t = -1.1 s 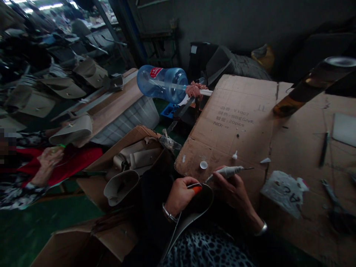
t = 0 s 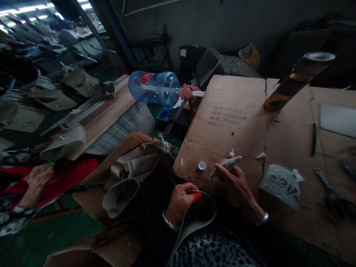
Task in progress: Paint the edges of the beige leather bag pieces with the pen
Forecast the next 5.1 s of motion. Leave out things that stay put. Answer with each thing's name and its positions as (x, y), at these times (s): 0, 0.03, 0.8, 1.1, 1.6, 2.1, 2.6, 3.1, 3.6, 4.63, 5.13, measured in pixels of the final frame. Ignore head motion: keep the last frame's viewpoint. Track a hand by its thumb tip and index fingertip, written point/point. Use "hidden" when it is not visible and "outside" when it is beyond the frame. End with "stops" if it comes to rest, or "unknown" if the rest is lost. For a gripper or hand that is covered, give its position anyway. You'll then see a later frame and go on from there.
beige leather bag: (195, 217) (194, 216) (188, 210) (189, 211) (190, 214) (192, 213) (194, 218) (141, 237) (139, 236) (119, 215) (113, 222)
white edge-paint pen: (228, 164) (229, 164) (227, 175) (228, 172) (229, 172) (224, 171) (219, 167) (192, 195) (174, 201) (159, 201) (135, 200)
left hand: (201, 196)/(200, 197) (200, 194)/(199, 195) (196, 184)/(195, 182) (198, 185)/(196, 183) (200, 187)/(198, 186) (200, 190)/(200, 190) (200, 196)/(200, 197) (126, 197)/(122, 195) (104, 226)/(101, 226) (97, 239)/(95, 236) unknown
right hand: (216, 166)/(217, 172) (217, 166)/(217, 170) (214, 175)/(212, 170) (214, 172)/(213, 169) (217, 175)/(217, 180) (213, 174)/(212, 177) (209, 171)/(209, 177) (178, 196)/(171, 186) (172, 205)/(162, 200) (151, 205)/(146, 197) (140, 198)/(128, 197)

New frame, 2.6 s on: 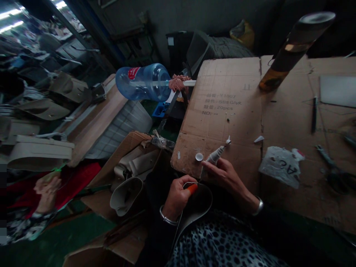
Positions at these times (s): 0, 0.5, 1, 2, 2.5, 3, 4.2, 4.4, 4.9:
beige leather bag: (194, 208) (144, 232) (144, 231) (122, 213) (117, 221) (125, 220) (133, 222) stops
white edge-paint pen: (215, 156) (189, 187) (175, 195) (158, 196) (136, 198) (145, 199) (152, 198) stops
left hand: (198, 187)/(198, 188) (125, 196)/(122, 194) (109, 225)/(107, 225) (105, 237)/(102, 235) unknown
right hand: (204, 162)/(205, 168) (174, 190)/(167, 180) (173, 198)/(164, 195) (151, 201)/(145, 194) (140, 196)/(128, 196) (148, 196)/(136, 198) (152, 205)/(144, 200) stops

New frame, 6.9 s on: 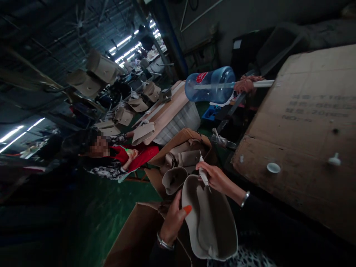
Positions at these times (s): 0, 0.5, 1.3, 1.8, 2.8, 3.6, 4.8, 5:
beige leather bag: (209, 219) (193, 220) (205, 224) (215, 216) (232, 208) (231, 217) (232, 216) (231, 212)
white edge-paint pen: (203, 174) (207, 179) (209, 174) (299, 186) (328, 190) (292, 178) (318, 172) (353, 183)
left hand: (188, 204)/(185, 185) (200, 192)/(206, 182) (204, 181)/(203, 178) (213, 178)/(214, 177) (243, 179)/(244, 180) (247, 184)/(249, 185) (247, 186)/(249, 189) (243, 182)/(248, 183)
right hand: (200, 179)/(198, 174) (203, 183)/(200, 177) (202, 178)/(202, 170) (268, 177)/(263, 165) (298, 182)/(296, 176) (272, 179)/(269, 178) (293, 171)/(291, 174) (311, 177)/(309, 174)

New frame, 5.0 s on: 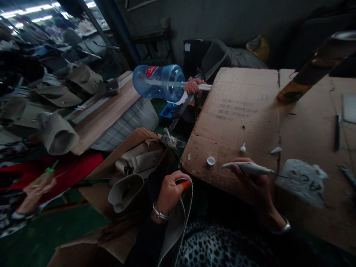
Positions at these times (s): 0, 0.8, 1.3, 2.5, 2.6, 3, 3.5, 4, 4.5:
beige leather bag: (176, 222) (175, 222) (173, 232) (170, 237) (168, 238) (146, 237) (143, 242) stops
white edge-paint pen: (250, 168) (242, 170) (219, 184) (206, 172) (208, 178) (207, 190) stops
left hand: (189, 184)/(192, 184) (186, 182)/(188, 182) (183, 188)/(187, 188) (186, 193)/(187, 195) (182, 193)/(184, 194) (132, 188)/(132, 186) (117, 202)/(117, 199) (116, 203)/(117, 200) (114, 204)/(116, 200)
right hand: (231, 168)/(230, 165) (226, 170)/(225, 164) (205, 189)/(202, 184) (195, 179)/(195, 184) (195, 181)/(195, 183) (192, 190)/(189, 178) (188, 192)/(189, 178) stops

